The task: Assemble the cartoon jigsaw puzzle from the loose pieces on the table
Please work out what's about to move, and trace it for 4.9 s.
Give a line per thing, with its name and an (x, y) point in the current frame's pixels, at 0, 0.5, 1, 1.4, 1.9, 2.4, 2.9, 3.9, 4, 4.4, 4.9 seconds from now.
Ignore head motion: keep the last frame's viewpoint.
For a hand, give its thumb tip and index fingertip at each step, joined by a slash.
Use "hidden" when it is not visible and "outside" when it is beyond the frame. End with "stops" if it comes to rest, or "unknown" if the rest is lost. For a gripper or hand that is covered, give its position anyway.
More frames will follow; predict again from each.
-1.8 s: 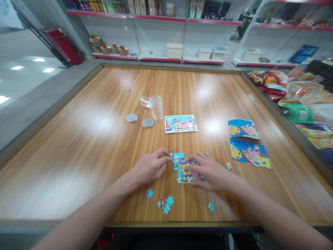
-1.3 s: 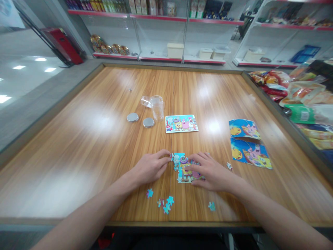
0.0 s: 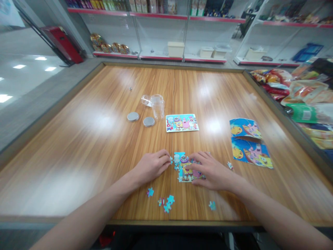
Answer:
left hand: (169, 163)/(169, 163) (169, 163)/(172, 158) (169, 161)/(173, 158) (171, 162)/(172, 163) stops
right hand: (194, 182)/(188, 170) (194, 182)/(188, 171) (194, 182)/(188, 171) (194, 182)/(188, 170) (194, 182)/(188, 170) (193, 182)/(187, 171) (212, 154)/(209, 153) (213, 162)/(217, 162) (212, 161)/(215, 160) (218, 154)/(219, 155) (225, 163)/(229, 164)

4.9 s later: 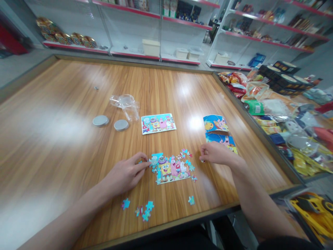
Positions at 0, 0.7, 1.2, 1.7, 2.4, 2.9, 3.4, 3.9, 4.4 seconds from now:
red and blue puzzle piece: (202, 160) (189, 161) (188, 159) (187, 160) (185, 160) (184, 162) (186, 159) (186, 157) (188, 156)
right hand: (202, 157)/(205, 158) (189, 165)/(191, 163) (190, 165)/(191, 163) (190, 164)/(192, 164) (189, 161)/(191, 161) (190, 161)/(189, 162) (190, 161)/(186, 161) (190, 160)/(187, 158) (190, 162)/(187, 155)

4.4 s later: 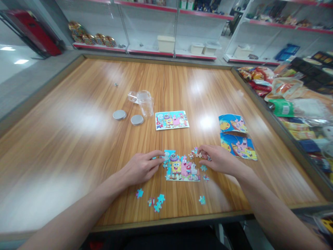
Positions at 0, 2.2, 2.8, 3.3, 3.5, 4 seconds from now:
red and blue puzzle piece: (200, 155) hidden (161, 165) stops
left hand: (157, 165)/(165, 162) (165, 178)/(174, 176) (155, 174)/(161, 175) (153, 172)/(160, 173) (153, 172)/(160, 172) (155, 166)/(159, 163)
right hand: (202, 161)/(199, 155) (184, 170)/(183, 167) stops

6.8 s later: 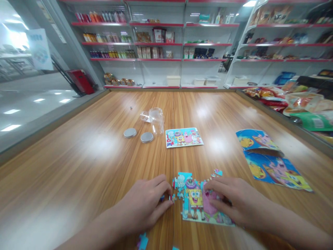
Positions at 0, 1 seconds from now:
red and blue puzzle piece: (163, 198) (167, 189)
left hand: (169, 200)/(169, 198) (172, 192)/(172, 189)

